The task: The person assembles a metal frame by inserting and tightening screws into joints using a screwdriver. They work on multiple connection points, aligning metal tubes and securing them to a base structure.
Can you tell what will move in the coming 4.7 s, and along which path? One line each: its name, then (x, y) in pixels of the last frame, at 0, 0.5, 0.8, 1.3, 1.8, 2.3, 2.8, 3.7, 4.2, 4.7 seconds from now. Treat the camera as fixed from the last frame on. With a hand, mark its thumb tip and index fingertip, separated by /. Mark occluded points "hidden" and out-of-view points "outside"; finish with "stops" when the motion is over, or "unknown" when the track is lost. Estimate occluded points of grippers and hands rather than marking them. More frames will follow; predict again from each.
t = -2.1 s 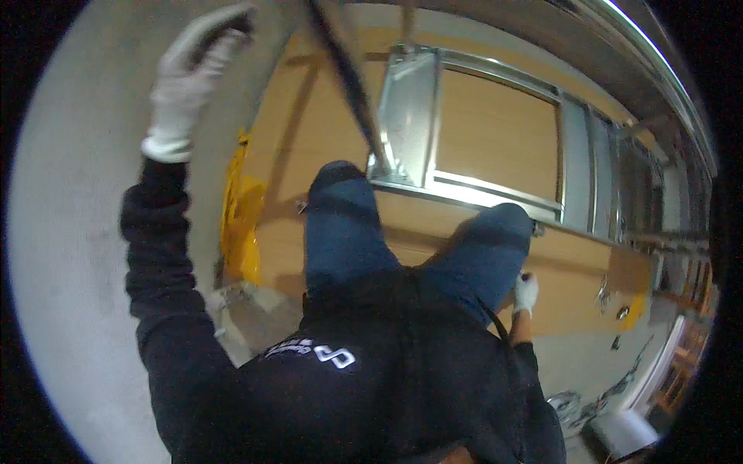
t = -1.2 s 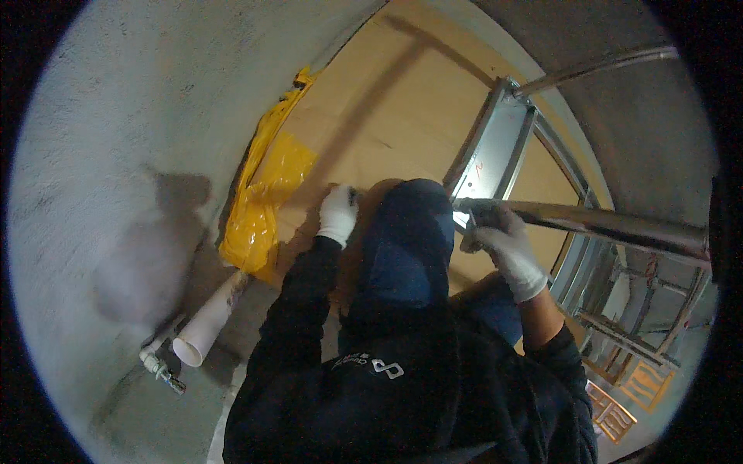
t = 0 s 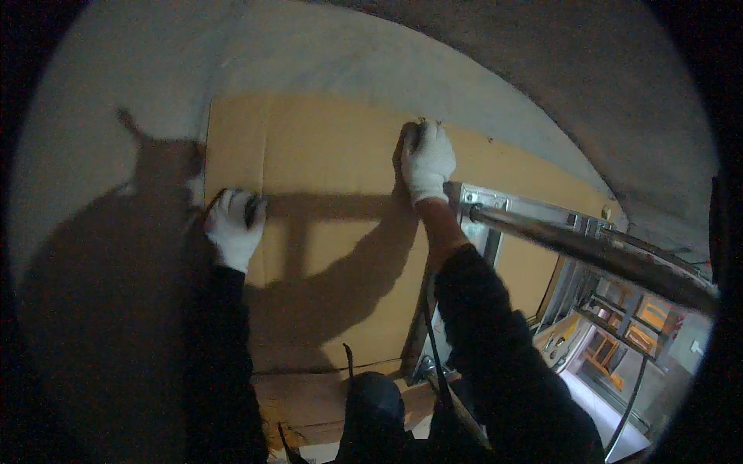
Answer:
metal table frame with tube legs: (551, 273) (551, 273) (551, 273) (551, 273) (551, 273) (557, 264) (546, 303) stops
small shiny metal socket tool with pin: (251, 206) (237, 247) (233, 259) (236, 239) (311, 173) (308, 160) (306, 152) (492, 160) (501, 159) (501, 154)
left hand: (259, 200)/(248, 199) (248, 221)/(238, 222) (247, 232)/(238, 234) (249, 214)/(240, 217) (316, 166)/(311, 152) (314, 161)/(309, 143) (310, 154)/(305, 137) (486, 165)/(486, 155) (473, 150)/(477, 140) (466, 137)/(467, 127)
right hand: (413, 130)/(423, 130) (401, 145)/(412, 142) (399, 147)/(406, 138) (399, 152)/(409, 146) (397, 156)/(404, 151) (458, 190)/(459, 193) (435, 319)/(434, 321) (508, 246)/(506, 253) (500, 244)/(504, 246) (500, 237)/(497, 236)

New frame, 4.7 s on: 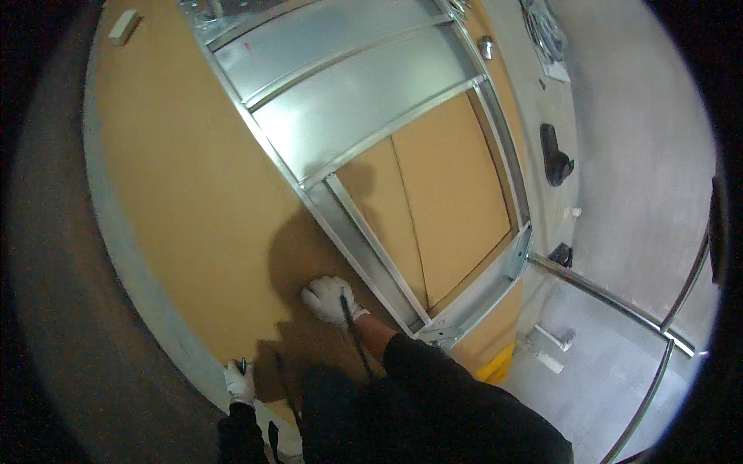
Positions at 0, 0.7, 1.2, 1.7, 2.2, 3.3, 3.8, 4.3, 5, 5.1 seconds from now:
small shiny metal socket tool with pin: (243, 365) (196, 211) (191, 217) (198, 195) (328, 263) (417, 276) (392, 328) (395, 322) (444, 315) (439, 314)
small metal wrench: hidden hidden hidden (425, 209) (386, 362) (420, 352) (452, 329) (449, 322) (449, 333) (451, 336)
left hand: (248, 366)/(239, 367) (205, 200)/(195, 205) (198, 205)/(189, 210) (208, 186)/(196, 187) (331, 254)/(330, 251) (427, 270)/(425, 266) (404, 319)/(402, 316) (402, 316)/(402, 315) (456, 309)/(455, 306) (454, 308)/(452, 306)
right hand: (308, 298)/(307, 295) (424, 216)/(430, 207) (417, 221)/(425, 213) (422, 205)/(427, 203) (392, 360)/(381, 350) (419, 357)/(420, 352) (455, 332)/(451, 326) (449, 324)/(446, 319) (449, 334)/(451, 331) (448, 336)/(452, 334)

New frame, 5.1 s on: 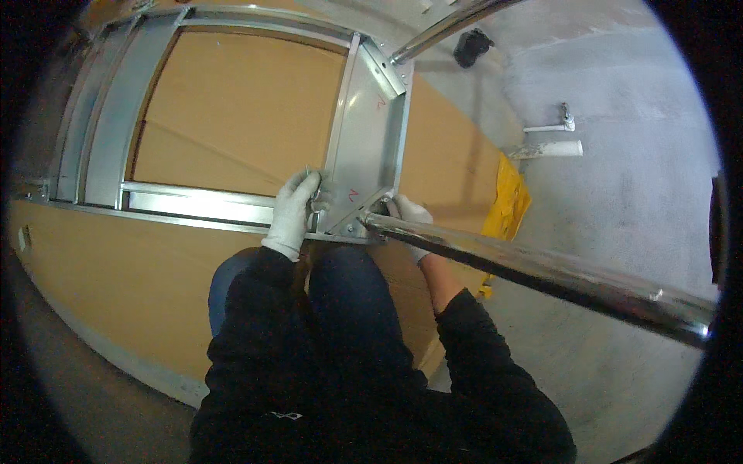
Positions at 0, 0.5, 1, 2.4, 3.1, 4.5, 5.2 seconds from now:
small shiny metal socket tool with pin: (313, 193) (343, 196) (350, 201) (346, 204) (346, 203) (343, 206) (342, 208)
left hand: (316, 174)/(326, 173) (345, 184)/(353, 189) (354, 197)/(358, 201) (347, 193)/(348, 201) stops
right hand: (384, 207)/(393, 201) (393, 209)/(396, 203) (390, 211)/(393, 203) (393, 213)/(396, 210) (392, 213)/(394, 210) (389, 213)/(390, 213) (402, 209)/(404, 205)

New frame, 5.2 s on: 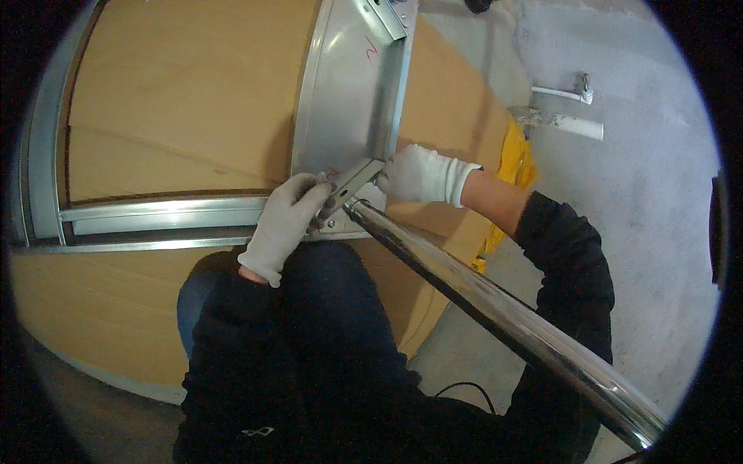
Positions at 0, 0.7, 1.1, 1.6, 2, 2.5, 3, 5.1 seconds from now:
right hand: (396, 188)/(398, 182) (381, 188)/(384, 187) (379, 191)/(383, 194) (374, 191)/(373, 191) (379, 190)/(377, 190) (380, 194)/(385, 191) (389, 196)/(392, 193) (383, 180)/(394, 188)

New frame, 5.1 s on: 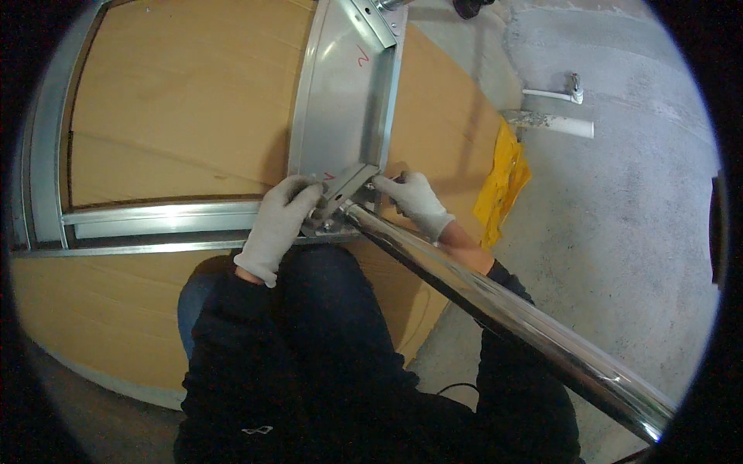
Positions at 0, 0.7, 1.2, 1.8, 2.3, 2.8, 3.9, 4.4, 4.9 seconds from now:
right hand: (376, 184)/(387, 191) (365, 200)/(366, 198) (381, 165)/(378, 175) (381, 184)/(375, 188) (377, 188)/(375, 192) (376, 183)/(373, 188) (373, 183)/(372, 185) (381, 184)/(377, 178) (386, 186)/(378, 187)

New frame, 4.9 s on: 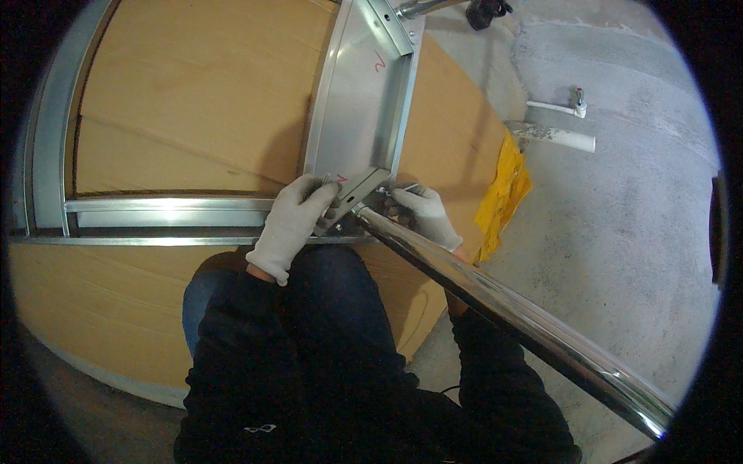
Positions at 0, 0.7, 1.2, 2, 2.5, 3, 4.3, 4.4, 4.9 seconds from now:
small metal wrench: (405, 188) (402, 187) (396, 188) (388, 182) (396, 184) (405, 186) (393, 188) (392, 187) hidden
left hand: (334, 184)/(336, 191) (335, 186)/(337, 190) (334, 185)/(336, 189) (332, 186)/(336, 186) (332, 185)/(335, 187) (334, 185)/(338, 187) (315, 174)/(329, 180) (316, 175)/(328, 179) (317, 173)/(323, 175)
right hand: (398, 191)/(390, 191) (397, 187)/(387, 192) (396, 186)/(390, 189) (384, 188)/(382, 177) (383, 203)/(384, 200) (398, 186)/(390, 189) (394, 180)/(389, 184) (391, 179)/(387, 183) (386, 204)/(390, 200)

